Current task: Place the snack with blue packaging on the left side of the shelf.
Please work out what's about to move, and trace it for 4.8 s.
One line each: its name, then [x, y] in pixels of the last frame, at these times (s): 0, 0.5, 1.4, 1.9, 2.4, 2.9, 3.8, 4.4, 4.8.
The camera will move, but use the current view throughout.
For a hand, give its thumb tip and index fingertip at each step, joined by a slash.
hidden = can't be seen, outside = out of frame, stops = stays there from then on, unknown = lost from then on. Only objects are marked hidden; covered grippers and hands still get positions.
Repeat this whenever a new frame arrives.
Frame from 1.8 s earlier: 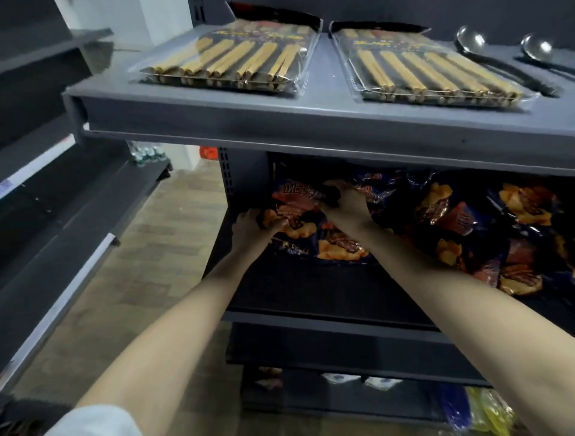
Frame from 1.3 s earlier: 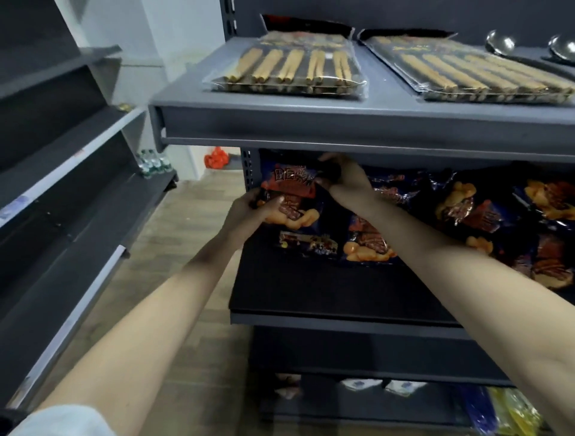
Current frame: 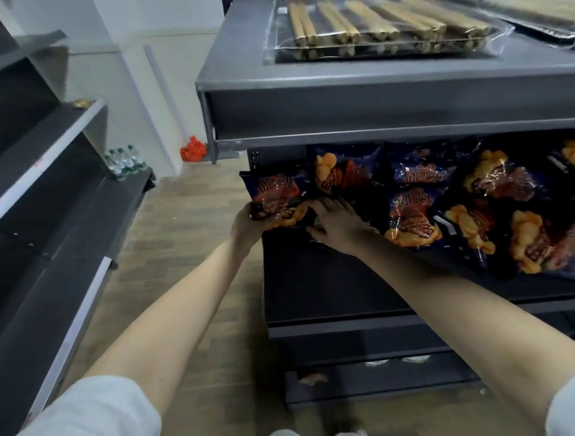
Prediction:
blue snack bag: [279, 198] [299, 187] [306, 193] [315, 181] stops
blue snack bag: [338, 236] [338, 236] [338, 236] [338, 236] [371, 225] [376, 201] [326, 237] [321, 221] [312, 206]
left hand: [280, 218]/[267, 205] [296, 210]/[275, 196] [283, 169]/[270, 152] [381, 241]/[376, 203] [379, 255]/[385, 223] [356, 183]/[353, 176] [334, 244]/[313, 220] [304, 232]/[286, 206] [305, 271]/[275, 242]
right hand: [307, 228]/[305, 200] [325, 221]/[322, 192] [332, 185]/[329, 170] [413, 216]/[399, 205] [425, 241]/[423, 215] [422, 238]/[421, 214] [338, 237]/[337, 226] [326, 229]/[325, 209] [319, 213]/[321, 194]

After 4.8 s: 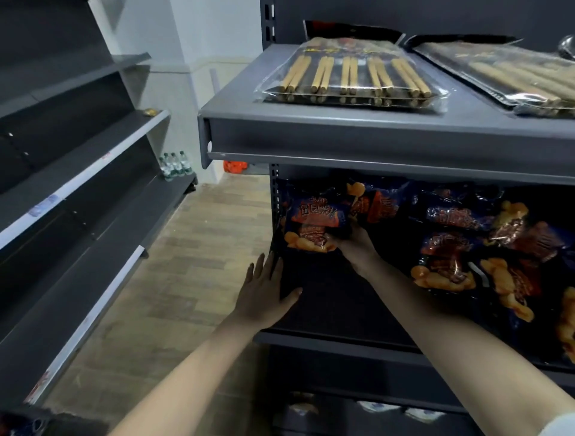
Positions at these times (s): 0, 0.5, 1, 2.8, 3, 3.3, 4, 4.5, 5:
blue snack bag: [376, 200] [376, 200] [376, 200] hidden [383, 181] [374, 212] [318, 260] [314, 256] [314, 255]
right hand: [324, 233]/[329, 216] [320, 236]/[332, 216] [324, 242]/[329, 233] [433, 283]/[437, 249] [430, 278]/[440, 247] [413, 238]/[433, 207] [325, 260]/[338, 243] [324, 256]/[341, 234] [337, 254]/[360, 235]

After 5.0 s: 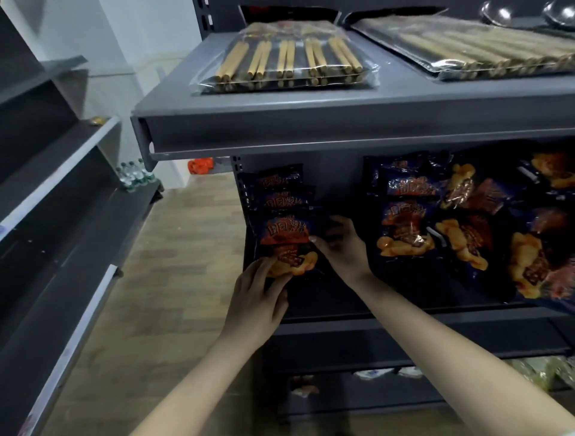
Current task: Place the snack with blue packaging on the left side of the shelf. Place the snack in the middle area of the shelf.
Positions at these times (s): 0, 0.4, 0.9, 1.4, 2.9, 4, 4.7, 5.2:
blue snack bag: [287, 243] [288, 229] stops
blue snack bag: [405, 228] [405, 228] [412, 228] [402, 228] [291, 275] [295, 276] [287, 277] [287, 277]
blue snack bag: [465, 240] [465, 240] [465, 240] [465, 240] [465, 240] [465, 240] [465, 240] [482, 253]
left hand: [282, 292]/[286, 273] [375, 239]/[375, 219] [411, 260]/[423, 206] [393, 260]/[411, 210] [287, 306]/[290, 249] [298, 313]/[305, 250] [419, 288]/[439, 219] [480, 282]/[479, 220]
right hand: [310, 238]/[330, 217] [401, 234]/[414, 207] [443, 282]/[461, 248] [429, 278]/[443, 246] [299, 305]/[293, 240] [308, 314]/[318, 252] [429, 279]/[451, 220] [483, 289]/[492, 230]

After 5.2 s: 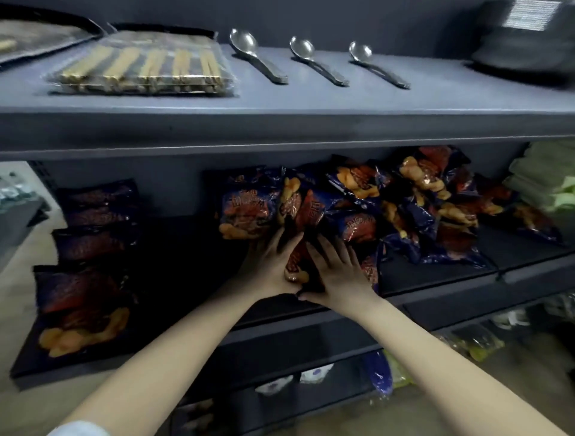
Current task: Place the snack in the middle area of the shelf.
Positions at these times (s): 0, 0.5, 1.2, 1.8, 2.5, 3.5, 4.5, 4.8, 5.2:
blue snack bag: [301, 261] [268, 260] [207, 269] [202, 266] [195, 252] [194, 246] [184, 208] [183, 212] [184, 207]
left hand: [301, 288]/[300, 229] [282, 288]/[258, 230] [230, 288]/[189, 240] [227, 282]/[183, 238] [222, 265]/[176, 231] [221, 260]/[174, 226] [202, 222]/[169, 199] [199, 226]/[163, 200] [204, 219]/[164, 195]
right hand: [299, 294]/[308, 238] [275, 291]/[288, 247] [222, 299]/[215, 236] [221, 219]/[220, 172] [228, 210]/[224, 177] [247, 203]/[233, 175] [209, 251]/[193, 222] [201, 233]/[192, 194] [199, 224]/[198, 193]

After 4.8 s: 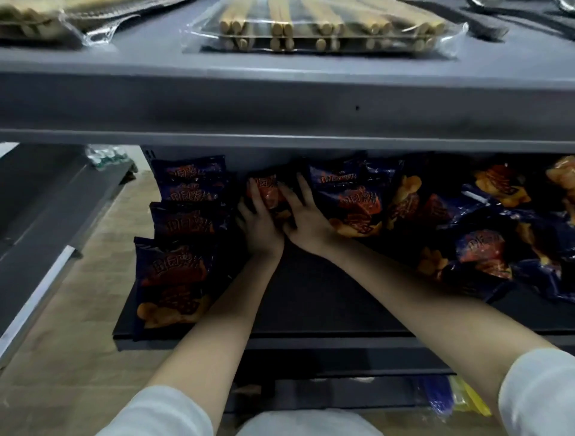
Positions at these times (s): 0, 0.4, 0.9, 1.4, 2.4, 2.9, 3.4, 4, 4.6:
blue snack bag: [270, 198] [271, 192] [269, 186] stops
blue snack bag: [440, 268] [440, 268] [440, 268] [460, 312] [363, 256] [269, 237] [266, 235] [276, 231] [279, 227]
left hand: [281, 213]/[250, 181] [287, 206]/[251, 175] [324, 193]/[313, 159] [482, 320]/[473, 276] [365, 269]/[346, 224] [286, 269]/[269, 229] [289, 271]/[257, 230] [295, 255]/[259, 216] [340, 240]/[330, 192]
right hand: [285, 222]/[280, 178] [284, 212]/[285, 177] [353, 197]/[339, 175] [494, 283]/[493, 259] [370, 253]/[366, 220] [278, 214]/[252, 202] [287, 243]/[290, 208] [299, 248]/[297, 209] [364, 231]/[368, 195]

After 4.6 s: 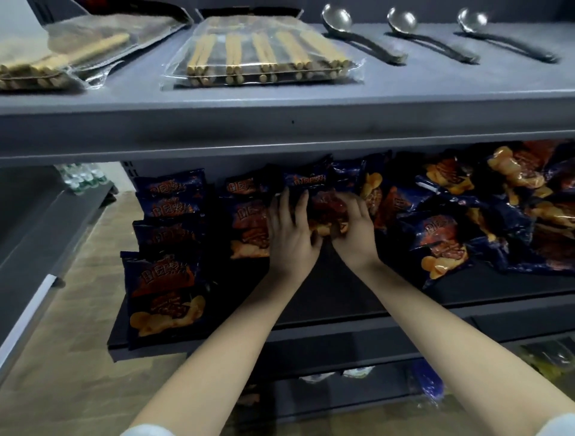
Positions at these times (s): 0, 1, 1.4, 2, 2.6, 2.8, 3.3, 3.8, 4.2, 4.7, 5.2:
blue snack bag: [325, 212] [349, 218] [344, 201] [271, 253] [270, 260] [270, 261] [267, 254] [266, 255] [266, 253] [265, 254] [257, 259]
blue snack bag: [307, 179] [307, 179] [307, 179] [307, 179] [307, 179] [307, 179] [307, 179] [304, 193] [306, 192] [304, 154] [282, 194]
left hand: [316, 236]/[302, 193] [353, 236]/[353, 202] [349, 216]/[337, 177] [267, 274]/[274, 233] [267, 286]/[271, 227] [268, 287]/[272, 227] [290, 271]/[275, 207] [300, 232]/[277, 185] [294, 231]/[276, 194] [289, 229]/[274, 198] [256, 244]/[225, 215]
right hand: [336, 226]/[336, 194] [377, 269]/[376, 236] [375, 222]/[377, 201] [278, 242]/[278, 206] [274, 266]/[277, 226] [275, 271]/[278, 231] [295, 251]/[295, 215] [313, 197]/[310, 159] [326, 188]/[310, 166] [342, 145]/[341, 150] [319, 189]/[312, 166]

